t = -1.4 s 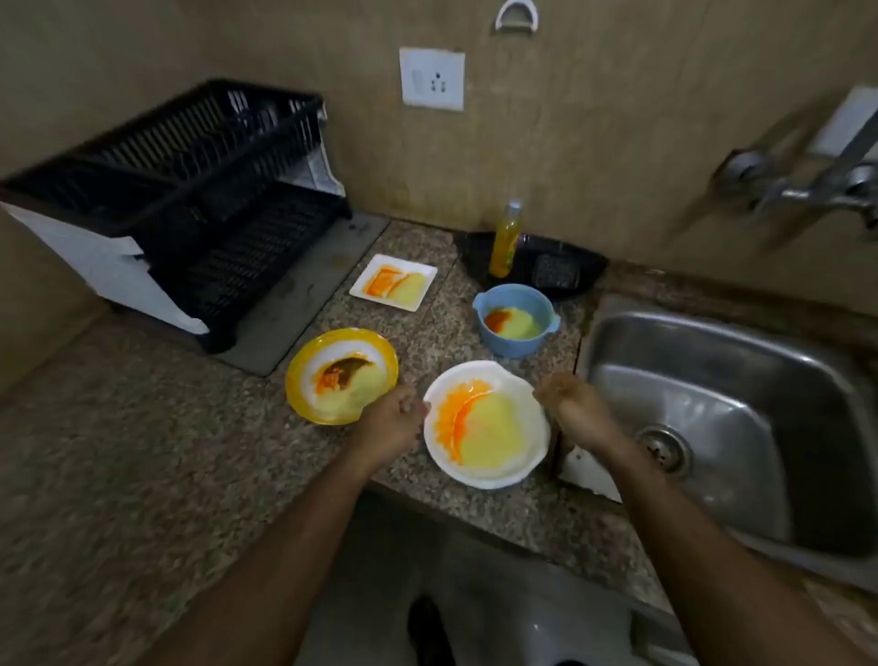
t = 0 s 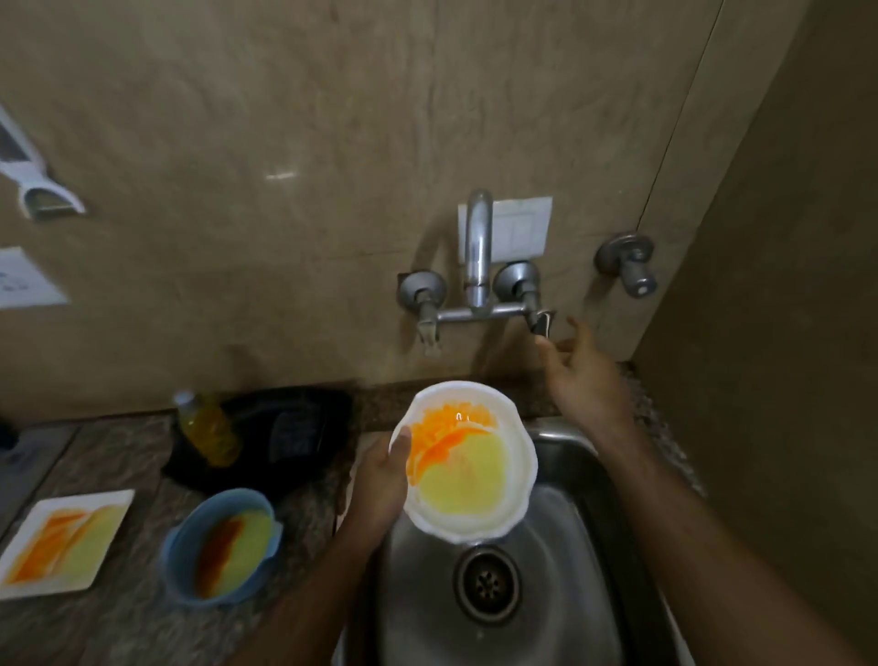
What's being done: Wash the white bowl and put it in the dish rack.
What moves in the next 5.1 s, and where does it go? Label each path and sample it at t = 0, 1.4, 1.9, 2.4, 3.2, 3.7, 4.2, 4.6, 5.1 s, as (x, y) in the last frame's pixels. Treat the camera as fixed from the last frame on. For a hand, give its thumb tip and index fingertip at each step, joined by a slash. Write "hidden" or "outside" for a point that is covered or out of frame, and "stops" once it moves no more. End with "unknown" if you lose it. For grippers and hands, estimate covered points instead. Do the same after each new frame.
white bowl: (464, 461) (492, 468) (492, 461) (489, 430) (470, 421) (465, 426) (450, 423) (460, 444) (474, 448)
left hand: (404, 426)/(421, 446) (439, 422)/(457, 440) (441, 413)/(459, 431) (442, 388)/(457, 405) (428, 375)/(438, 390) (429, 379)/(435, 395) (401, 379)/(411, 398) (416, 392)/(424, 423) (433, 388)/(446, 411)
right hand: (540, 334)/(567, 317) (484, 442)/(489, 422) (444, 484)/(440, 436) (443, 496)/(434, 441) (455, 516)/(443, 451) (463, 485)/(461, 432) (435, 445)/(441, 393) (446, 456)/(435, 409) (451, 467)/(432, 418)

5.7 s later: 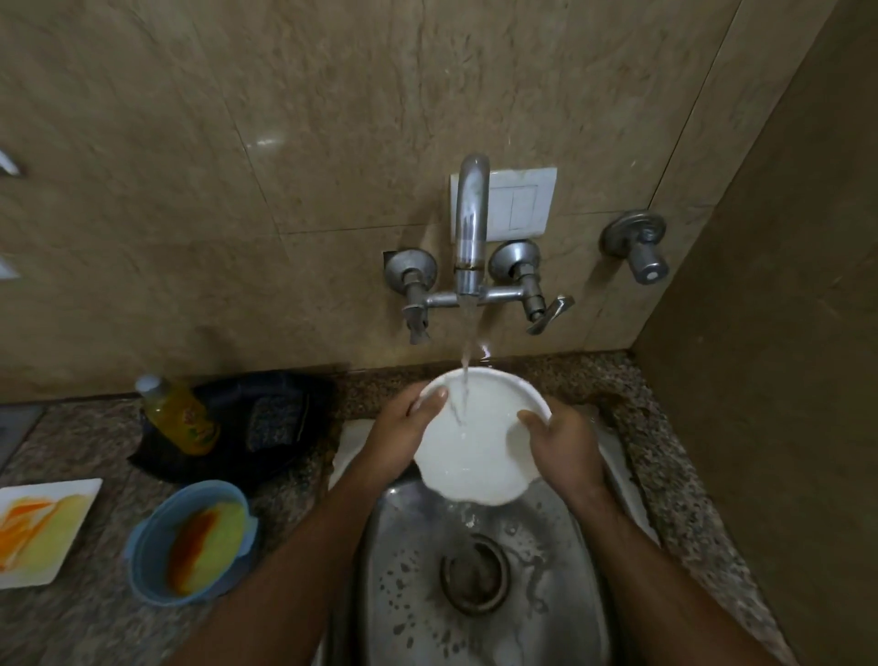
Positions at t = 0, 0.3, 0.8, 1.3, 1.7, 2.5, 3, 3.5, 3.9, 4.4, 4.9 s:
white bowl: (479, 437) (487, 427) (490, 465) (493, 456) (496, 451) (511, 419) (505, 410) (488, 409) (477, 408) (463, 416) (458, 422)
left hand: (445, 389)/(451, 387) (430, 381)/(436, 381) (442, 400)/(456, 414) (442, 398)/(459, 411) (442, 391)/(461, 400) (457, 372)/(473, 374) (448, 371)/(463, 367) (436, 365)/(448, 362) (433, 356)/(440, 355) (441, 359)/(442, 358) (413, 400)/(416, 400)
right hand: (523, 410)/(533, 409) (527, 438)/(545, 415) (434, 466)/(446, 414) (437, 461)/(454, 400) (428, 464)/(444, 405) (437, 454)/(452, 387) (449, 478)/(450, 410) (462, 495)/(450, 420) (445, 514)/(426, 431) (463, 510)/(457, 442) (435, 501)/(417, 453)

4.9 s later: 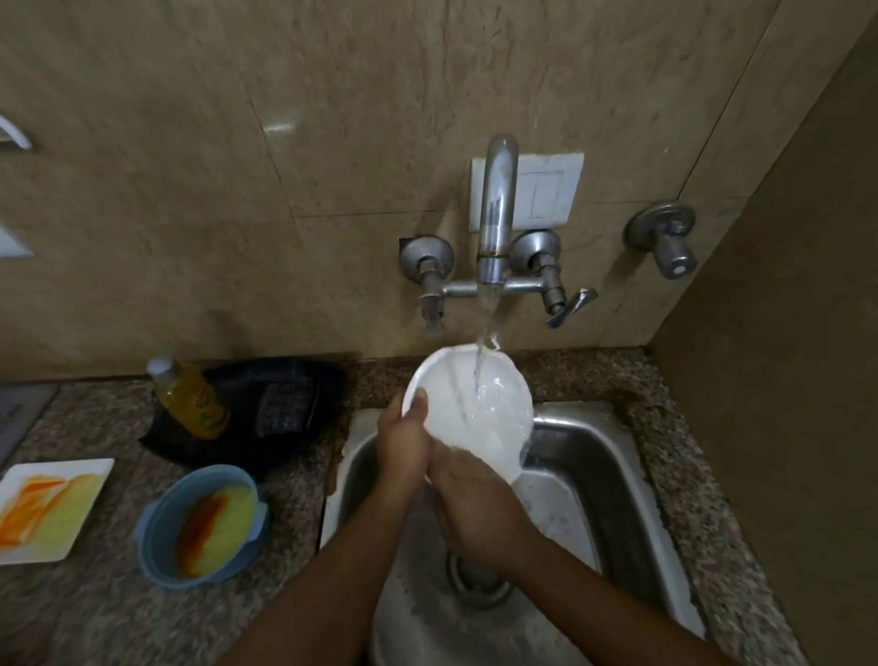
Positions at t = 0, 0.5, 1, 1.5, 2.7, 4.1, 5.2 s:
white bowl: (471, 415) (478, 408) (474, 393) (459, 414) (490, 468) (485, 416) (471, 438)
left hand: (425, 391)/(428, 391) (439, 363)/(446, 366) (431, 355)/(438, 360) (416, 370)/(424, 379) (450, 404)/(457, 424) (419, 412)/(420, 372) (433, 361)/(444, 394)
right hand: (445, 494)/(428, 445) (442, 523)/(433, 440) (451, 515)/(434, 434) (467, 485)/(453, 437) (462, 480)/(455, 427) (523, 428)/(527, 407) (539, 380)/(519, 399)

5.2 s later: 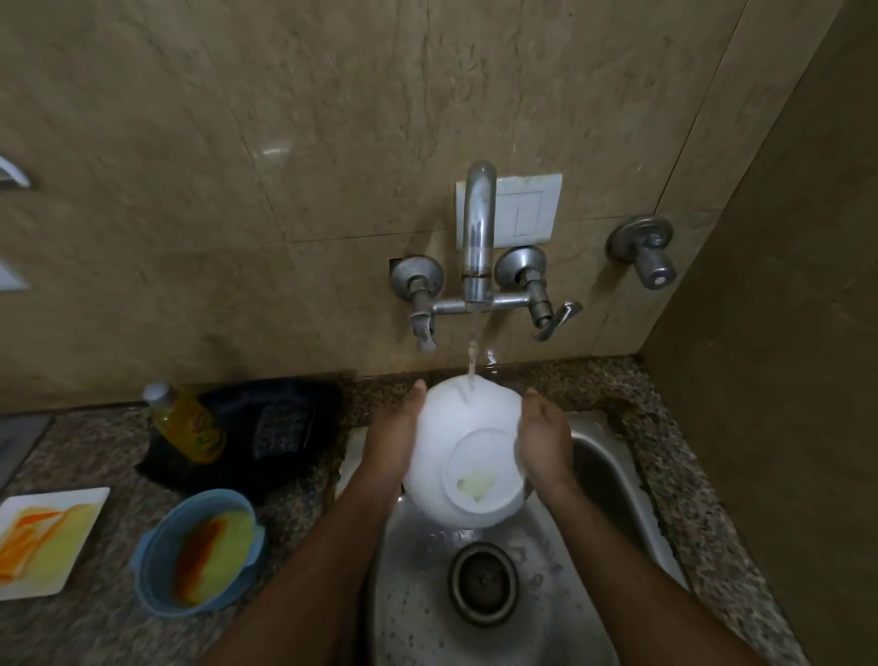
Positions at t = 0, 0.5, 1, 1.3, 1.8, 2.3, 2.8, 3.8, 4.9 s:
white bowl: (466, 452) (442, 454) (451, 439) (463, 454) (452, 452) (444, 459) (452, 462) (443, 431) (466, 446)
left hand: (426, 377)/(439, 410) (389, 391)/(403, 411) (387, 409)/(398, 422) (428, 373)/(437, 406) (406, 379)/(420, 411) (369, 419)/(382, 432) (390, 396)/(398, 420) (412, 388)/(425, 394) (448, 400)/(451, 402)
right hand: (531, 393)/(512, 412) (461, 370)/(450, 377) (519, 382)/(503, 400) (486, 362)/(481, 398) (482, 379)/(465, 390) (491, 384)/(478, 409) (503, 392)/(489, 404) (486, 383)/(481, 385) (467, 437)/(465, 396)

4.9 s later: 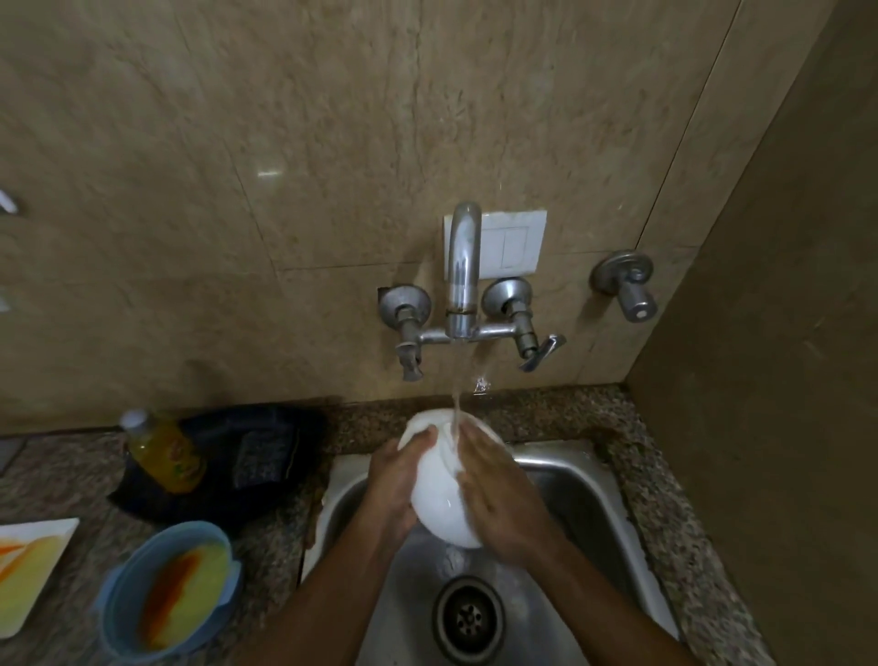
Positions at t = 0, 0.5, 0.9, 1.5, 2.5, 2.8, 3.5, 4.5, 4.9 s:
white bowl: (451, 477) (449, 451) (489, 447) (443, 443) (475, 484) (465, 510) (486, 454) (464, 479) (433, 530)
left hand: (434, 429)/(437, 431) (428, 410)/(431, 409) (437, 404)/(461, 404) (386, 441)/(404, 434) (426, 466)/(429, 437) (424, 489)/(428, 474) (443, 441)/(442, 421) (415, 459)/(421, 432) (372, 483)/(390, 454)
right hand: (452, 469)/(451, 425) (487, 454)/(485, 410) unknown

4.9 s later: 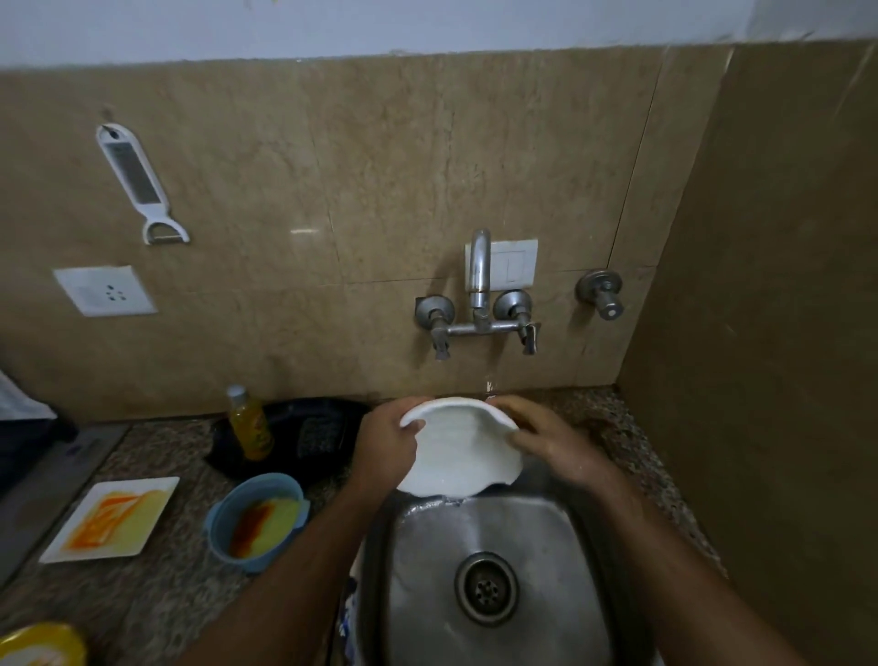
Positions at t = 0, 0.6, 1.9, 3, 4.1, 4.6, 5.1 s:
white bowl: (460, 446) (451, 423) (467, 430) (190, 470) outside outside outside
left hand: (416, 419)/(429, 400) (408, 424)/(407, 413) (407, 431)/(417, 433) (117, 466)/(119, 434) outside stops
right hand: (500, 436)/(480, 411) (510, 417)/(495, 387) (524, 435)/(508, 402) (240, 437)/(233, 441) outside outside outside

